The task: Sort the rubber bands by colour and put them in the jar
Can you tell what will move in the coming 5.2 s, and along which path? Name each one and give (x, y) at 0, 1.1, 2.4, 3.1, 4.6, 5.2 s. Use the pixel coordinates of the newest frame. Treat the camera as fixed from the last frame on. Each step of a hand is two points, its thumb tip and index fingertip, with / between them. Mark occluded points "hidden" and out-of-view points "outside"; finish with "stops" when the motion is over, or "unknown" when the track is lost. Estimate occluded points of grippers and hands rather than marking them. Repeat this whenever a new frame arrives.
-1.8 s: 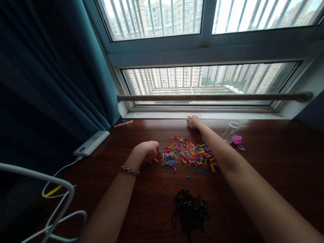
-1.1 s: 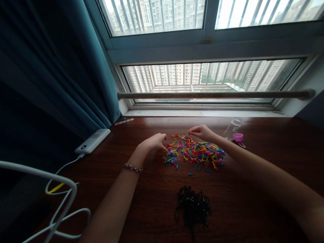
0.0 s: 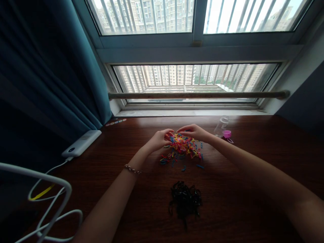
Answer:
left hand: (173, 143)/(175, 133) (174, 166)/(170, 160) (175, 142)/(177, 135) (171, 135)/(173, 134) (162, 151)/(164, 150) (170, 150)/(172, 150)
right hand: (181, 134)/(178, 132) (194, 141)/(191, 140) (188, 144)/(186, 140) (192, 138)/(189, 134) (174, 157)/(171, 158) (181, 145)/(178, 143)

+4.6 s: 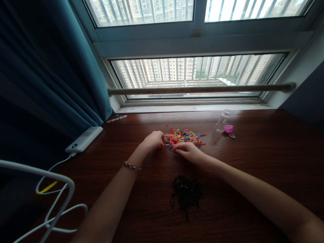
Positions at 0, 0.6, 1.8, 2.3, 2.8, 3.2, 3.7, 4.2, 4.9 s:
clear plastic jar: (223, 122) (223, 122) (223, 122) (223, 122) (223, 122) (224, 121) (236, 166) (221, 191) (220, 191)
left hand: (162, 146)/(164, 145) (171, 144)/(172, 145) (172, 146)/(167, 142) (176, 153)/(171, 148) (185, 181)/(192, 174) (186, 187)/(191, 182) (186, 181)/(184, 177) (188, 206)/(185, 180) (193, 189)/(194, 181)
right hand: (175, 152)/(172, 153) (181, 140)/(178, 138) unknown

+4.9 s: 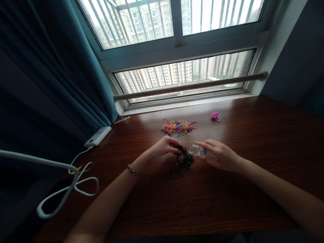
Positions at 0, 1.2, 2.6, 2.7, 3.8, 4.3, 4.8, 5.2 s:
clear plastic jar: (201, 152) (200, 154) (199, 152) (199, 153) (199, 153) (195, 151) (163, 139) (165, 146)
left hand: (182, 152)/(183, 150) (187, 154)/(188, 148) (186, 150)/(187, 150) (188, 151)/(187, 149) (188, 150)/(187, 148) (197, 158)/(197, 147) (167, 143)/(163, 135) (168, 150)/(165, 143)
right hand: (205, 159)/(196, 144) (202, 161)/(195, 149) (202, 161)/(195, 148) (202, 161)/(195, 148) (202, 161)/(195, 149) (198, 163)/(195, 149) (187, 166)/(184, 160) (186, 153)/(184, 153)

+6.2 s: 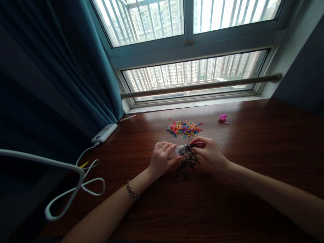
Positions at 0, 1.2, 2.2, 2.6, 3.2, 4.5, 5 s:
bunch of black rubber bands: (188, 158) (188, 158) (184, 163) (183, 155) (190, 163) (194, 149) (192, 150)
clear plastic jar: (177, 152) (177, 151) (164, 142) (164, 142) (163, 142) (177, 149) (179, 152)
left hand: (181, 157)/(177, 147) (181, 157)/(178, 147) (165, 144)/(165, 140) (166, 143)/(165, 140) (163, 142)/(165, 139) (180, 156)/(176, 145) (181, 159)/(178, 147)
right hand: (190, 148)/(190, 146) (190, 148)/(187, 146) (187, 164)/(184, 165) (186, 168)/(180, 168) (188, 156)/(187, 160) (195, 151)/(193, 149) (190, 150)/(191, 147)

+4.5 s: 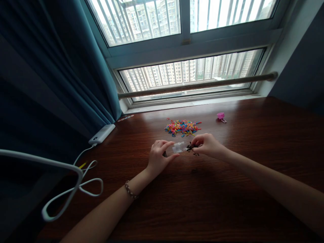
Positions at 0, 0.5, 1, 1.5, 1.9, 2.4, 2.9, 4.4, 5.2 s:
bunch of black rubber bands: (192, 148) (190, 148) (189, 148) (187, 149) (182, 150) (184, 151) (226, 143) (227, 148) (222, 162)
clear plastic jar: (175, 148) (178, 151) (177, 151) (178, 151) (175, 150) (177, 141) (225, 131) (225, 136) (211, 157)
left hand: (178, 155)/(174, 144) (179, 158)/(176, 146) (179, 157)/(176, 145) (180, 159)/(178, 147) (179, 156)/(176, 145) (176, 145)/(179, 136) (198, 151)/(197, 140) (193, 162)/(195, 164) (195, 154)/(193, 152)
right hand: (193, 150)/(191, 148) (189, 149)/(189, 146) (188, 146)/(189, 146) (189, 146)/(189, 144) (189, 147)/(185, 137) (181, 159)/(181, 140) (222, 141)/(224, 132) (222, 145)/(222, 136) (216, 168)/(207, 152)

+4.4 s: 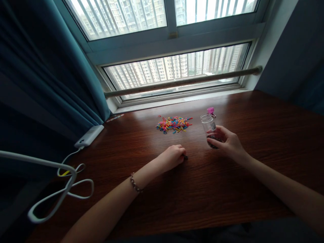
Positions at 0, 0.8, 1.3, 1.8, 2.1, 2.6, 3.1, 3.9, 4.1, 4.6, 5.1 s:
bunch of black rubber bands: (213, 142) (209, 155) (208, 154) (213, 140) (222, 125) (216, 124) (212, 122) (210, 119) stops
clear plastic jar: (210, 131) (198, 152) (198, 151) (207, 134) (226, 117) (218, 117) (214, 116) (212, 113) stops
left hand: (183, 158)/(185, 159) (183, 150)/(182, 148) (182, 149)/(185, 149) (183, 151)/(186, 136) (179, 146)/(183, 143) (178, 147)/(183, 145) (156, 134)/(158, 132) (159, 137)/(166, 134) stops
right hand: (209, 140)/(209, 131) (204, 161)/(195, 147) (202, 162)/(195, 147) (207, 144)/(205, 130) (221, 125)/(222, 115) (216, 122)/(219, 116) (209, 126)/(220, 115) (178, 140)/(173, 135) (178, 140)/(174, 141) stops

